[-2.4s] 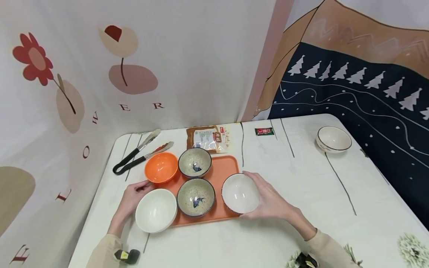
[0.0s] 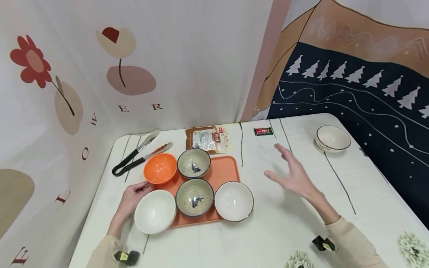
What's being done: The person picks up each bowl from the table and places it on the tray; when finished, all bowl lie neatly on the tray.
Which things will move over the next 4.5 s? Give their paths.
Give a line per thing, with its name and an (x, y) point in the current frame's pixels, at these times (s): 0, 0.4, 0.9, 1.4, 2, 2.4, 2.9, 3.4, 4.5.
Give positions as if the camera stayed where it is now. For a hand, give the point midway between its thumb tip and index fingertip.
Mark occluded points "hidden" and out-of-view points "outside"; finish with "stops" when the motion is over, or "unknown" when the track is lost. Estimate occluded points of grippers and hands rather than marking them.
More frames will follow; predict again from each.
small cream bowl with brown rim: (332, 139) (332, 139) (332, 139) (332, 139) (333, 138) (327, 140) (304, 140) (271, 146) (229, 163)
right hand: (266, 157) (304, 135) (330, 128) (333, 136) (332, 138) (327, 140) (303, 141) (270, 146) (226, 163)

